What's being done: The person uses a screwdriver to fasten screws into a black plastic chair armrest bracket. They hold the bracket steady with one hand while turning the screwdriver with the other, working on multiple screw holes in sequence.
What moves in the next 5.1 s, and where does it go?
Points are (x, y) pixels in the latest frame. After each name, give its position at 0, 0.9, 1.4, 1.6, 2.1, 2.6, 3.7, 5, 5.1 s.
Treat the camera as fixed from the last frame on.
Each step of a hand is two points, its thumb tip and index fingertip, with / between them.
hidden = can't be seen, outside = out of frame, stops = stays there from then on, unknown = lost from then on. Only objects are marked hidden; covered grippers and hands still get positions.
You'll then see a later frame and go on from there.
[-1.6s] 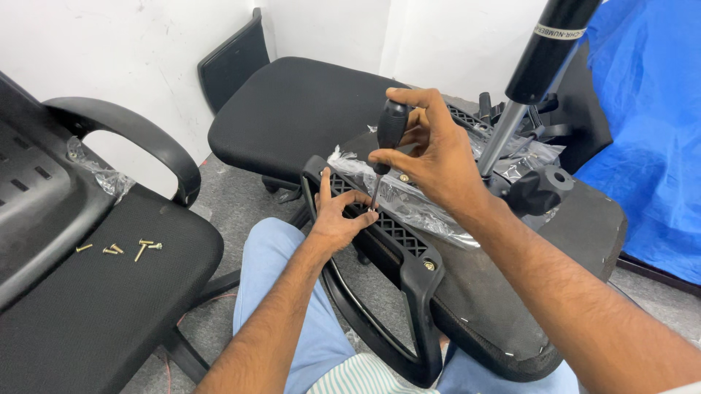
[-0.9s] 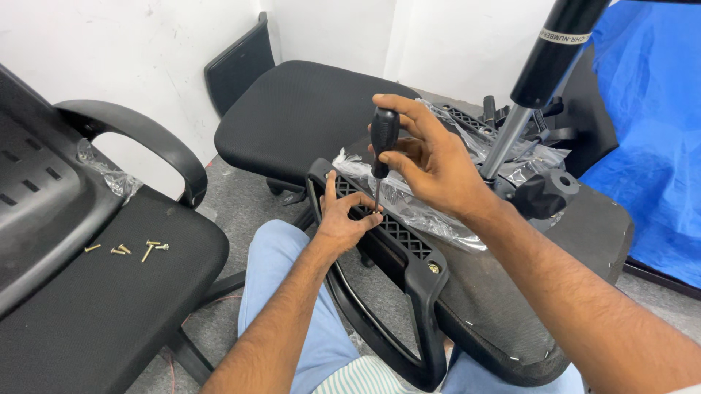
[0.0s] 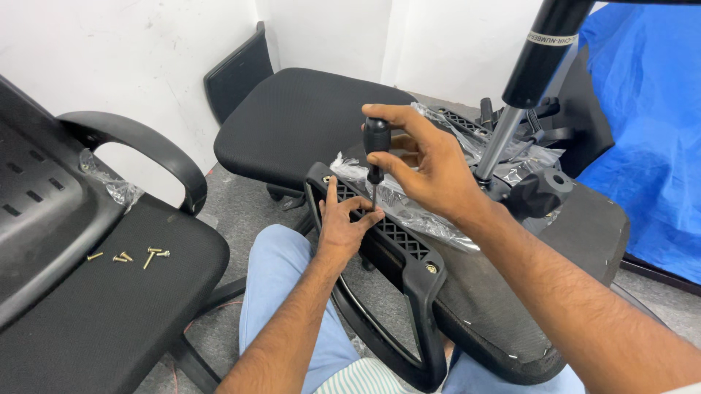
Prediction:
left hand: (386, 217)/(376, 213) (384, 210)/(378, 207) (387, 193)/(367, 162) (387, 162)/(371, 148) (388, 155)/(376, 151) (391, 161)/(371, 152) (388, 162)/(387, 153) (392, 163)/(375, 152) (390, 163)/(381, 151)
right hand: (367, 163)/(368, 114) (370, 156)/(367, 113) (356, 152)/(375, 108) (355, 149)/(381, 108) (379, 148)/(369, 101) (368, 150)/(395, 109) (379, 147)/(367, 102) (382, 145)/(386, 104) (389, 156)/(384, 111)

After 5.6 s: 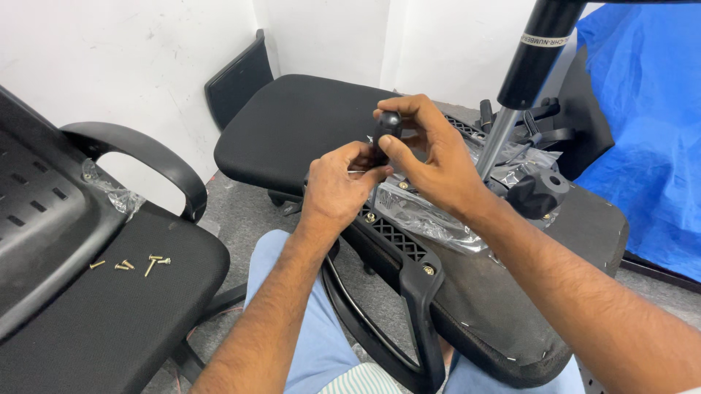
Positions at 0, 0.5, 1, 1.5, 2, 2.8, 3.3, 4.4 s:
left hand: (391, 168)/(383, 158) (392, 173)/(380, 163) (389, 169)/(376, 155) (391, 170)/(385, 159) (386, 169)/(385, 158) (384, 170)/(380, 156) (393, 172)/(385, 166) (391, 172)/(370, 166)
right hand: (378, 143)/(384, 111) (375, 145)/(388, 118) (371, 160)/(385, 118) (370, 159)/(384, 118) (381, 156)/(373, 111) stops

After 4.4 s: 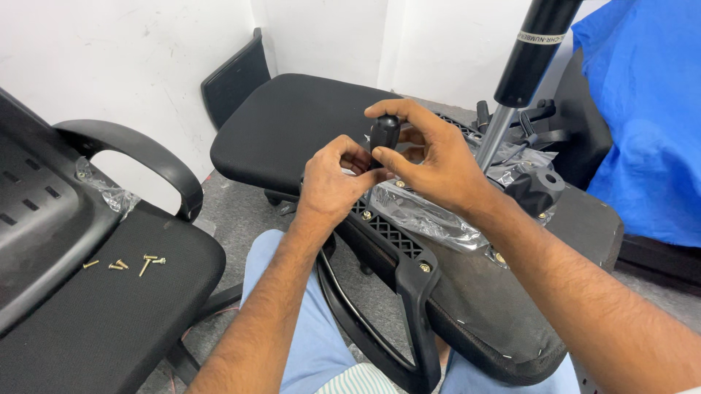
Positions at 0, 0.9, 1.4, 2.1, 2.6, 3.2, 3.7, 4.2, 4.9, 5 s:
left hand: (389, 171)/(368, 165) (381, 227)/(333, 225) (381, 227)/(330, 227) (381, 227)/(336, 225) (379, 231)/(337, 224) (381, 228)/(329, 223) (382, 227)/(366, 203) (386, 225)/(367, 206) (384, 174)/(364, 149) (383, 161)/(364, 129)
right hand: (378, 158)/(373, 115) (393, 155)/(385, 107) (380, 151)/(373, 109) (364, 162)/(368, 117) (393, 142)/(382, 102) (384, 143)/(380, 101) (382, 143)/(381, 100) (383, 140)/(381, 98) (367, 151)/(371, 106) (363, 156)/(371, 113)

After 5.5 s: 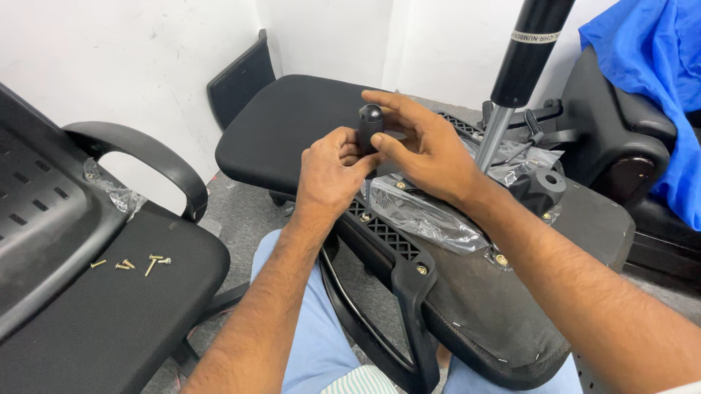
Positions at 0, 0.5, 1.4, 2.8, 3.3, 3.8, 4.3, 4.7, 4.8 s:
left hand: (382, 154)/(370, 143) (382, 163)/(383, 155) (384, 165)/(382, 160) (387, 163)/(375, 156) (390, 164)/(372, 157) (381, 165)/(374, 156) (384, 164)/(372, 159) (383, 169)/(374, 162) (386, 166)/(372, 153)
right hand: (376, 142)/(365, 98) (383, 140)/(374, 109) (366, 152)/(360, 116) (379, 146)/(368, 97) (381, 144)/(367, 96) (368, 144)/(369, 108) (373, 136)/(372, 95) (364, 141)/(372, 112) (360, 140)/(373, 111)

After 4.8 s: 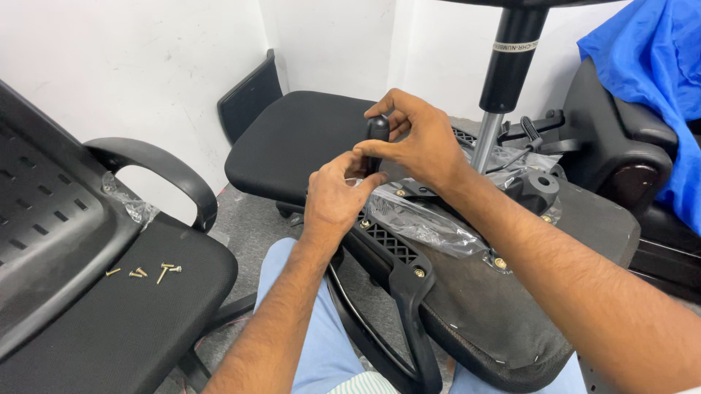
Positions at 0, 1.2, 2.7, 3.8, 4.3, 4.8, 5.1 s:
left hand: (384, 174)/(371, 162) (375, 156)/(366, 150) (382, 164)/(370, 160) (378, 169)/(371, 154) (381, 167)/(373, 160) (389, 175)/(368, 147) (385, 171)/(368, 158)
right hand: (359, 149)/(371, 123) (371, 148)/(365, 107) (371, 151)/(367, 118) (369, 154)/(364, 123) (374, 155)/(361, 115) (368, 155)/(382, 128) (374, 150)/(367, 122)

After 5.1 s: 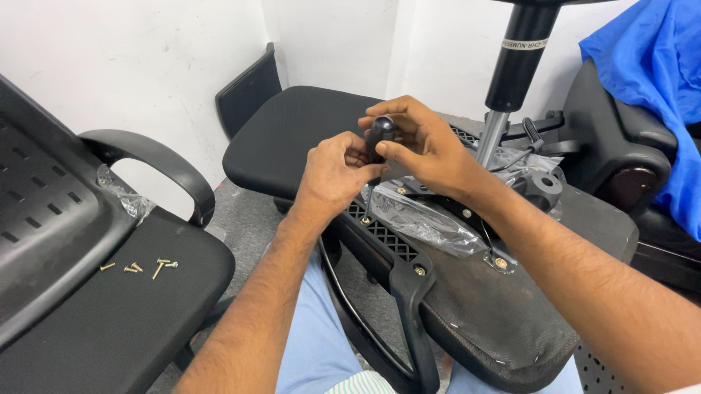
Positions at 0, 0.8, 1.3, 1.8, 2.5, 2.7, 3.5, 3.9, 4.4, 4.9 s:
right hand: (380, 147)/(374, 118) (383, 152)/(377, 118) (375, 152)/(378, 122) (381, 148)/(370, 115) (369, 154)/(373, 122) (357, 148)/(376, 121) (373, 147)/(367, 113) (384, 149)/(366, 111) (379, 146)/(364, 108) (360, 147)/(379, 121)

